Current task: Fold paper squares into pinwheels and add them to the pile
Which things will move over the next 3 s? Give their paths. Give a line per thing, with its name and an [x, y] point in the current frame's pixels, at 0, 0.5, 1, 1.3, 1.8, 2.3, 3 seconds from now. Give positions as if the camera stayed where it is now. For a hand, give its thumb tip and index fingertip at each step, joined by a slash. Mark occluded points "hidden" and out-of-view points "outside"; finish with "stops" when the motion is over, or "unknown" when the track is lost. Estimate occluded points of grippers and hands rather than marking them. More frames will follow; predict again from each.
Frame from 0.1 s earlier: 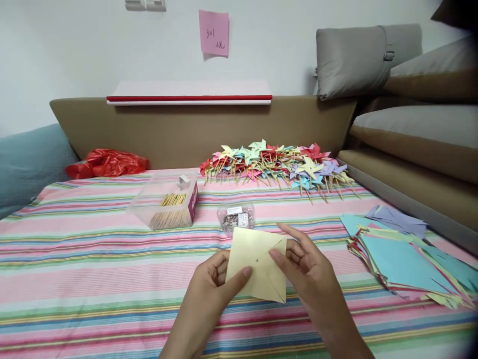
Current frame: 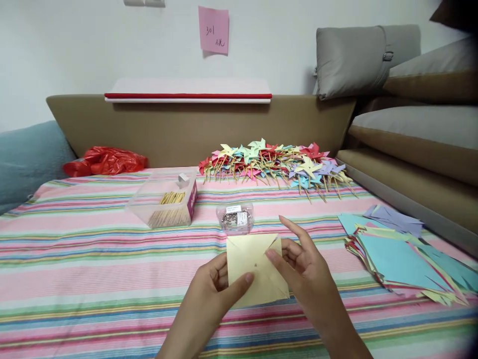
pale yellow paper square: [256, 267] [229, 250] [234, 249] [239, 249] [244, 249] [238, 244] [255, 277]
left hand: [254, 270]/[255, 252] [223, 245]/[229, 239] [226, 245]/[231, 237] [237, 252]/[242, 247] [249, 258]/[249, 258] [238, 251]/[236, 249] [257, 280]/[258, 260]
right hand: [272, 246]/[281, 219] [249, 282]/[246, 250] [247, 278]/[241, 279] [252, 262]/[250, 269] [256, 260]/[257, 264] [277, 246]/[272, 248] [259, 272]/[248, 263]

